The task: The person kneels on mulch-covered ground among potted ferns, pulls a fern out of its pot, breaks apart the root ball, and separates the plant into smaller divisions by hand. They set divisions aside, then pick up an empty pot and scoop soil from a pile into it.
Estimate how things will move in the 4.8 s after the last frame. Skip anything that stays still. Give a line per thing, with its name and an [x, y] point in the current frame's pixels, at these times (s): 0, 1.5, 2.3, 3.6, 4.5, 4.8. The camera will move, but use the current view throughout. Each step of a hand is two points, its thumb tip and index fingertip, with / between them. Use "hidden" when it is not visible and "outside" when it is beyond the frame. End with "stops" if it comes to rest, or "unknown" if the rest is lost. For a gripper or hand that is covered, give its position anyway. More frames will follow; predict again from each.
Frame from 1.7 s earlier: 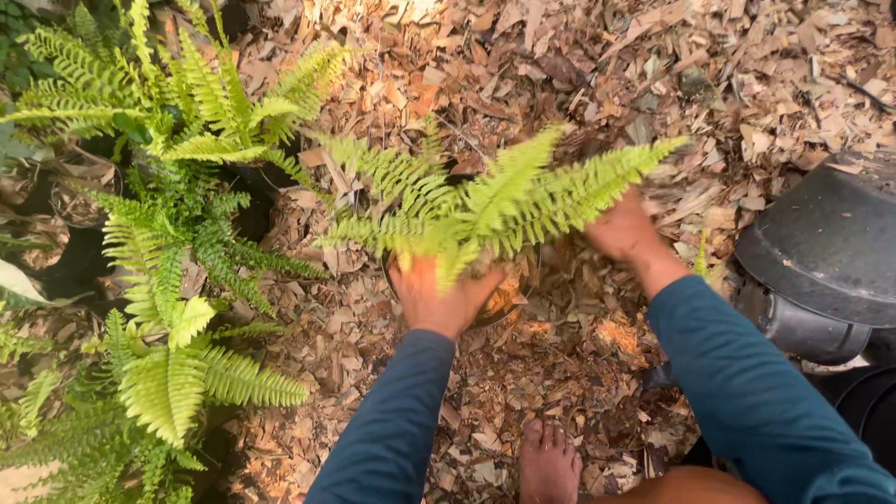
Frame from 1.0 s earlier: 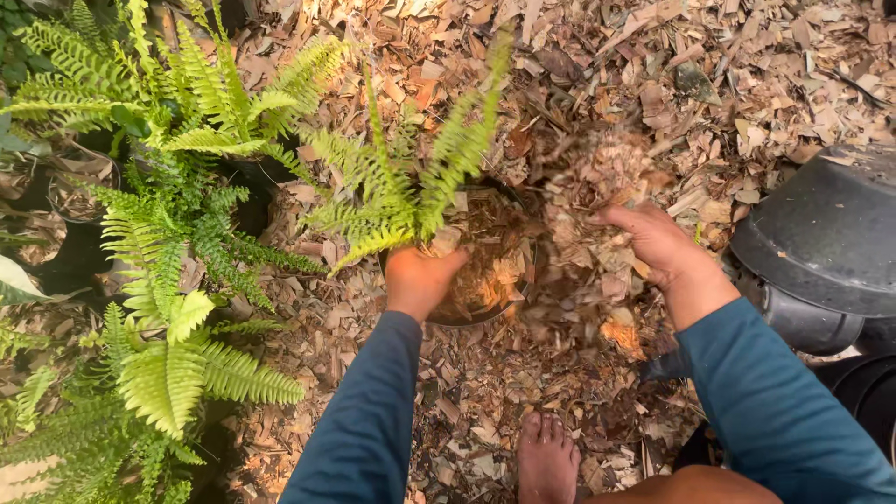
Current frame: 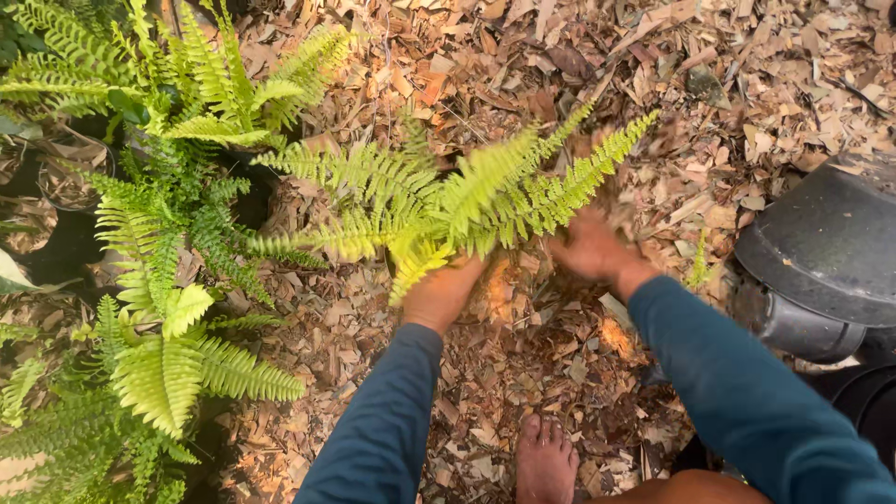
light green fern plant: [448, 210] [502, 314] [499, 306] [457, 221] [465, 143] [455, 135]
long pale wood strip: hidden hidden hidden hidden [677, 220] [479, 304]
handful of wood chips: hidden [432, 171] [430, 209] hidden hidden hidden
handful of wood chips: hidden hidden hidden hidden [562, 238] [480, 253]
left hand: [476, 273]/[482, 261] [448, 270]/[454, 252] [447, 266]/[442, 263] [424, 266]/[413, 257] [471, 227]/[427, 209] [432, 239]/[427, 216]
right hand: [555, 241]/[566, 232] [460, 188]/[443, 103] [485, 178]/[468, 172] [629, 170]/[657, 160] [598, 266]/[569, 201] [514, 277]/[468, 215]

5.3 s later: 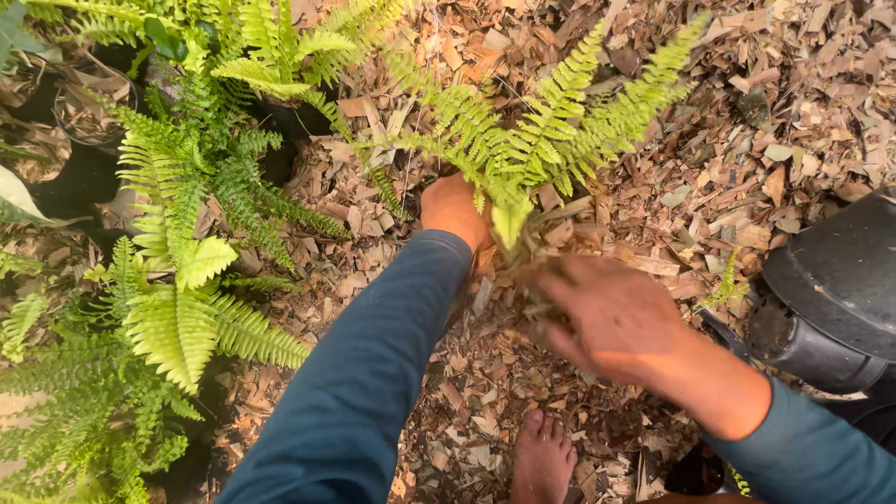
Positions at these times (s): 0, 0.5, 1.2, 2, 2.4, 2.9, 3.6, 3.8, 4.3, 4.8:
light green fern plant: [515, 147] [515, 165] [505, 212] [512, 206] [523, 209] [538, 209] [517, 213] [521, 214] [575, 186] [571, 318]
round black plastic pot: [515, 224] [515, 224] [515, 224] [515, 224] [524, 255] [526, 257] [509, 253] [516, 253] [513, 238] [513, 238]
long pale wood strip: [510, 280] [485, 267] [564, 334] stops
handful of wood chips: hidden hidden hidden hidden hidden hidden hidden hidden [601, 275] [581, 169]
left hand: [485, 204]/[475, 198] [493, 219]/[475, 211] [513, 281]/[502, 245] [511, 310]/[442, 267] [516, 308]/[474, 261] [525, 295]/[500, 256] [452, 291]/[393, 240] [507, 288]/[433, 223] [575, 237]/[498, 160] [533, 281]/[534, 263]
right hand: [545, 330]/[531, 278] [482, 349]/[482, 295] [585, 245]/[602, 231] [572, 216]/[578, 188] [596, 249]/[608, 266] [573, 264]/[571, 254] [534, 350]/[540, 301] [559, 351]/[568, 319] [583, 309]/[589, 273] [604, 200]/[589, 114]

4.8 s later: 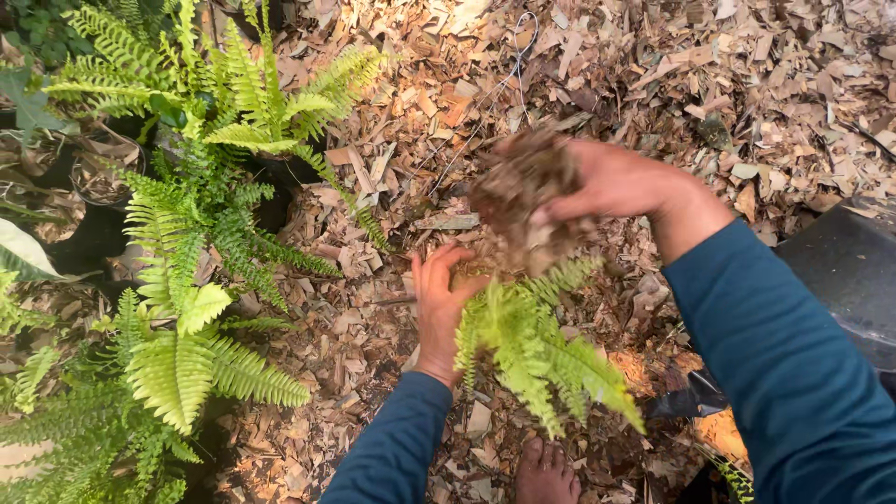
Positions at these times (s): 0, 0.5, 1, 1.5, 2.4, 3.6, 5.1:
light green fern plant: [529, 333] [521, 330] [516, 300] [476, 258] [478, 255] [459, 259] [474, 245]
round black plastic pot: [507, 269] [507, 269] [507, 269] [507, 269] [487, 269] [454, 293] [477, 287]
handful of wood chips: [525, 193] [469, 209] [445, 228] hidden hidden hidden hidden
left hand: [492, 299]/[491, 283] [473, 280]/[489, 275] [462, 274]/[470, 248] [464, 286]/[434, 233] [429, 306]/[415, 281] [404, 321]/[349, 272] [445, 312]/[424, 292]
right hand: [546, 219]/[528, 144] [513, 232]/[515, 231] [460, 229]/[443, 213] [493, 191]/[486, 150] [526, 281]/[490, 235] [528, 344]/[532, 305] [517, 304]/[531, 290]

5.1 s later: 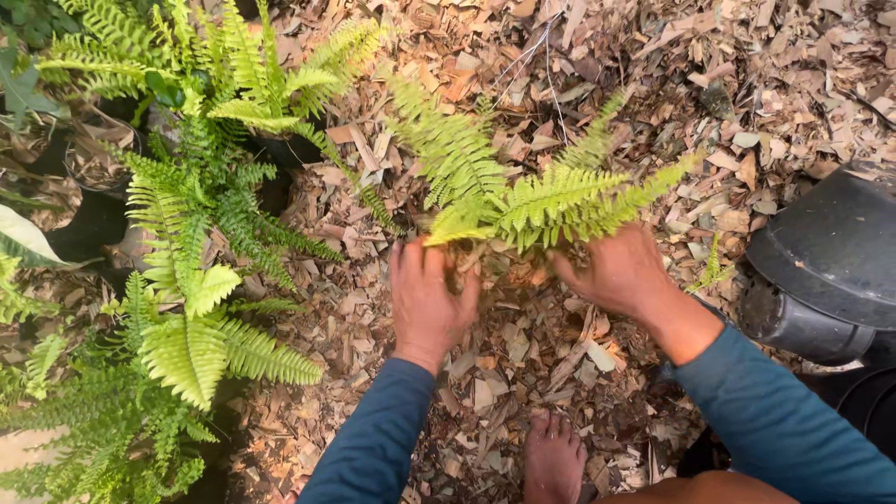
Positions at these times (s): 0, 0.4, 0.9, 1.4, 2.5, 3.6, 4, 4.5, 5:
light green fern plant: [504, 199] [513, 199] [501, 236] [505, 234] [504, 223] [540, 210] [494, 230] [503, 215] [516, 204]
left hand: [475, 269]/[451, 251] [496, 252]/[483, 207] [466, 273]/[476, 223] [469, 266]/[477, 214] [470, 283]/[465, 255] [392, 304]/[389, 282] [414, 350]/[377, 320] [483, 299]/[459, 268] [407, 226]/[384, 176]
right hand: [546, 259]/[557, 246] [566, 219]/[565, 182] [542, 190]/[534, 181] [477, 199]/[464, 171] [570, 258]/[527, 216] [578, 296]/[548, 286] [512, 356]/[496, 311] [544, 287]/[556, 270] [570, 254]/[597, 261]

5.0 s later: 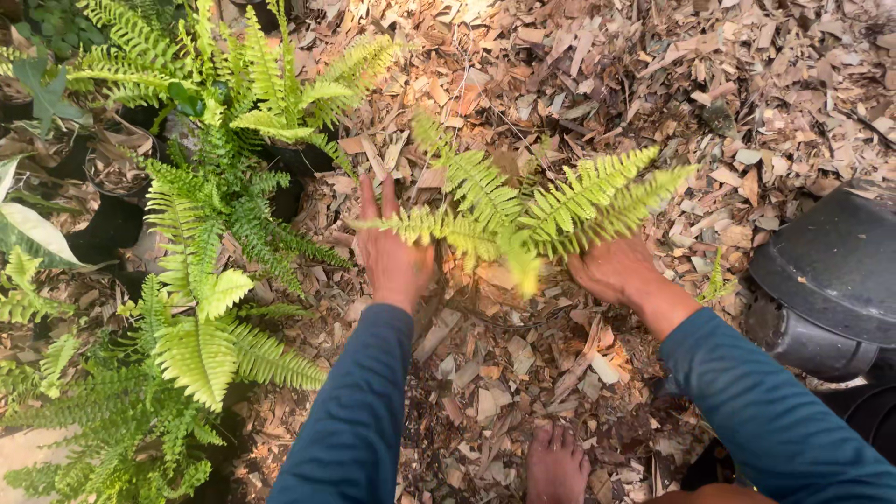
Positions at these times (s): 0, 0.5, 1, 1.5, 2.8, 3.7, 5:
light green fern plant: [518, 217] [518, 217] [518, 217] [518, 217] [532, 164] [504, 127] [510, 137]
round black plastic pot: [501, 252] [501, 252] [501, 252] [501, 252] [518, 230] [513, 217] [513, 220]
thin wire pot hanger: [441, 119] [428, 163] [472, 138] [544, 203] [577, 186] [557, 155] [559, 159]
left hand: [420, 232]/[398, 183] [411, 185]/[417, 170] [418, 103]/[436, 89] [563, 288]/[561, 264] [530, 284]/[533, 268] [534, 250]/[568, 223] [548, 264]/[558, 252]
right hand: [577, 263]/[602, 271] [525, 180]/[540, 116] [621, 256]/[606, 230] [657, 231]/[656, 218] [589, 301]/[598, 298] [568, 255]/[576, 252] [569, 266]/[578, 236]

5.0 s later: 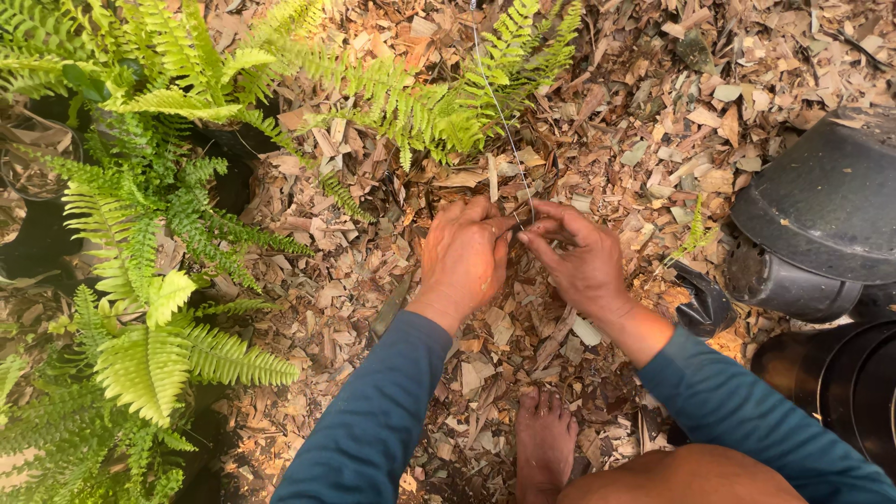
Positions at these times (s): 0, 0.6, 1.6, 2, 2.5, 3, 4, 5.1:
light green fern plant: [455, 98] [455, 114] [468, 164] [468, 183] [458, 204] [458, 204] [432, 393] [411, 355]
round black plastic pot: [473, 189] [472, 194] [478, 228] [482, 236] [492, 239] [492, 239] [411, 391] [410, 356]
thin wire pot hanger: [501, 119] [496, 142] [509, 201] [515, 211] [511, 193] [447, 248] outside [425, 394]
left hand: [501, 239]/[511, 224] [500, 248]/[511, 232] [519, 279]/[519, 271] [518, 283]/[520, 273] [504, 335]/[503, 312] [441, 374]/[385, 328] outside [359, 474]/[263, 445]
right hand: [525, 237]/[532, 204] [524, 240]/[532, 225] [533, 286]/[533, 275] [531, 293]/[531, 288] [548, 282]/[562, 278] [407, 307]/[408, 289] outside [427, 416]/[437, 385]

